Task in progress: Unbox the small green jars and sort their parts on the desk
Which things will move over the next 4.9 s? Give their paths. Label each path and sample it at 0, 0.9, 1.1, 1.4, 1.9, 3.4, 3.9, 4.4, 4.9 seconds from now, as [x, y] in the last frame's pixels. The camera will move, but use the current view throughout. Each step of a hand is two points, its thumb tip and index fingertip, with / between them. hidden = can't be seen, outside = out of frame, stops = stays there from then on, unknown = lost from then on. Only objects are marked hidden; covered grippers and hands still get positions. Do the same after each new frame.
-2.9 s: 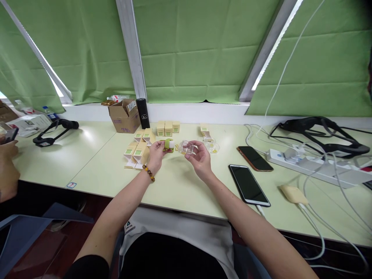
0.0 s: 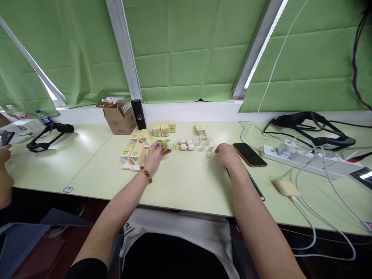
green jar base: [164, 146] [172, 150] [173, 152] [173, 151] [179, 149] [179, 147] [179, 149] hidden hidden
white inner jar: [170, 145] [176, 152] [177, 154] [178, 151] [183, 146] [175, 150] [176, 151] [178, 153] [178, 153]
left hand: [165, 141]/[163, 145] [173, 147]/[169, 151] [176, 150]/[173, 152] [178, 151]/[178, 153] [177, 149]/[175, 150] [178, 154]/[177, 146] [176, 154]/[179, 147] [178, 156]/[181, 148] [178, 155]/[182, 149]
right hand: [219, 156]/[215, 153] [173, 158]/[177, 144] [175, 157]/[176, 147] [175, 157]/[177, 147] [179, 154]/[184, 143] [180, 149]/[180, 145] [179, 150]/[178, 144] [178, 152]/[176, 148] [179, 153]/[176, 148]

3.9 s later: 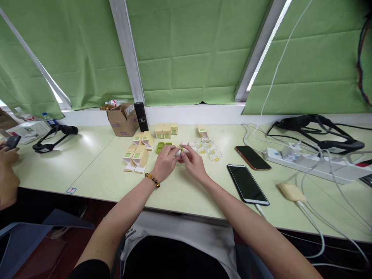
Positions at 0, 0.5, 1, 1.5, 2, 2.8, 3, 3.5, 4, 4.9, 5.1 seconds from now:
green jar base: [181, 151] hidden hidden hidden [183, 152] [186, 148] [181, 154] [177, 160] [208, 140] stops
white inner jar: [178, 153] [180, 155] [181, 155] [179, 154] [177, 151] [163, 141] [162, 142] [169, 142] [193, 151] [195, 154] [195, 154]
left hand: [178, 156]/[182, 150] [180, 158]/[184, 150] [180, 158]/[184, 151] [178, 156]/[182, 151] [176, 154]/[179, 148] [160, 139]/[163, 138] [160, 140]/[163, 139] [171, 145]/[166, 139] [194, 157]/[193, 156] [191, 154]/[193, 153] [182, 153]/[184, 151]
right hand: [181, 152]/[180, 147] [180, 154]/[178, 150] [181, 155]/[179, 151] [182, 153]/[178, 150] [180, 156]/[179, 148] [186, 151]/[189, 145] [180, 157]/[181, 151] [178, 165]/[178, 155] [206, 142]/[212, 139] [206, 142]/[210, 138] [204, 142]/[208, 139]

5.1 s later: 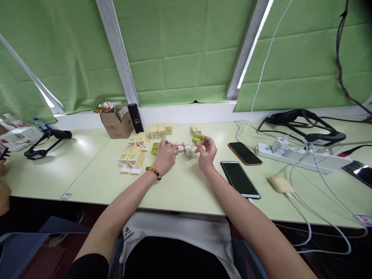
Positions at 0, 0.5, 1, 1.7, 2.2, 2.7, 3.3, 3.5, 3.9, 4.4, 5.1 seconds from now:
green jar base: [198, 139] [173, 154] [173, 155] [174, 152] [175, 153] [174, 155] [175, 153] [174, 154] stops
left hand: [177, 152]/[178, 151] [168, 157]/[171, 145] [172, 159]/[175, 149] [172, 156]/[171, 147] [169, 155]/[170, 151] [169, 154]/[170, 155] [171, 156]/[168, 144] [174, 158]/[171, 145] [174, 157]/[172, 148] [174, 160]/[175, 152] [172, 158]/[174, 151]
right hand: [197, 141]/[201, 137] [175, 159]/[175, 148] [173, 160]/[174, 150] [173, 157]/[175, 148] [173, 158]/[174, 149] [172, 160]/[172, 150] [173, 159]/[174, 145] [176, 160]/[171, 147] [178, 158]/[172, 148] [179, 155]/[174, 155] [178, 155]/[175, 158]

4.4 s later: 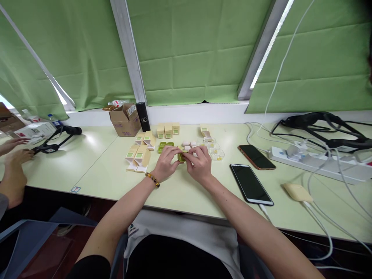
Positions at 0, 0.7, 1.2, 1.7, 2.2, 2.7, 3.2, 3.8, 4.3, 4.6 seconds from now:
green jar base: [181, 157] [181, 156] [176, 151] [169, 142] [165, 143] [171, 156] stops
small yellow ring: hidden hidden [180, 154] [186, 149] [180, 154] stops
left hand: [182, 159]/[183, 152] [179, 158]/[182, 151] [177, 153]/[175, 146] [166, 142]/[166, 146] [167, 144]/[164, 149] [173, 156]/[171, 159] [172, 159]/[170, 162] [171, 159]/[169, 162] [171, 155]/[170, 156] [170, 142]/[172, 139]
right hand: [187, 155]/[182, 155] [186, 155]/[182, 157] [184, 157]/[181, 159] [191, 150]/[189, 151] [184, 153]/[181, 155] [183, 154]/[181, 155] [184, 154]/[181, 155] [184, 154]/[183, 155] [181, 170]/[180, 171] [180, 169]/[179, 170]

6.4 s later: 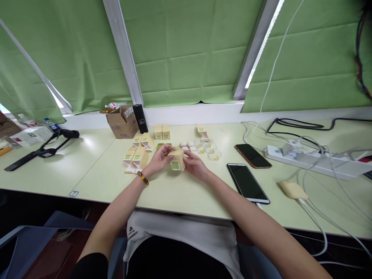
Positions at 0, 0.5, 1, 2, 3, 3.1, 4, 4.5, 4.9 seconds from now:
left hand: [174, 156]/[173, 150] [173, 171]/[171, 157] [160, 164]/[164, 158] [175, 168]/[173, 155] [171, 163]/[177, 156] [171, 163]/[177, 156] [173, 164]/[173, 156] [173, 163]/[174, 148] [172, 163]/[178, 151]
right hand: [182, 156]/[179, 154] [177, 169]/[178, 160] [185, 159]/[185, 160] [188, 154]/[186, 151] [179, 164]/[178, 149] [179, 164]/[178, 149] [189, 153]/[196, 143] [186, 159]/[178, 153] [178, 158]/[179, 159]

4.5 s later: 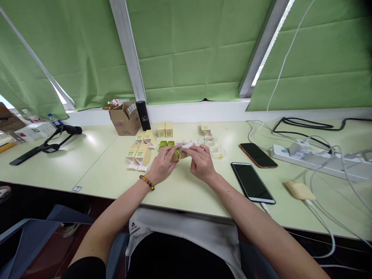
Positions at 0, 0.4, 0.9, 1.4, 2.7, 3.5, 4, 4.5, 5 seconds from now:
small yellow carton with green label: [180, 152] [179, 153] [172, 151] [165, 141] [189, 141] [185, 146] [186, 145] [186, 150] [187, 143]
green jar with clear cover: [177, 154] [180, 156] [182, 151] [188, 158] [188, 163] [188, 163] [188, 163] hidden hidden
left hand: [176, 160]/[178, 145] [175, 160]/[182, 149] [171, 157]/[177, 145] [165, 149]/[161, 136] [184, 151]/[183, 134] [184, 157]/[181, 139] [180, 153]/[182, 142] [188, 158]/[182, 143] [183, 153]/[179, 151]
right hand: [190, 156]/[181, 150] [182, 156]/[183, 156] [189, 149]/[192, 152] [189, 153]/[191, 155] [193, 144]/[191, 144] [190, 146]/[191, 146] [190, 146]/[188, 150] [193, 145]/[190, 145] [190, 148]/[191, 144]

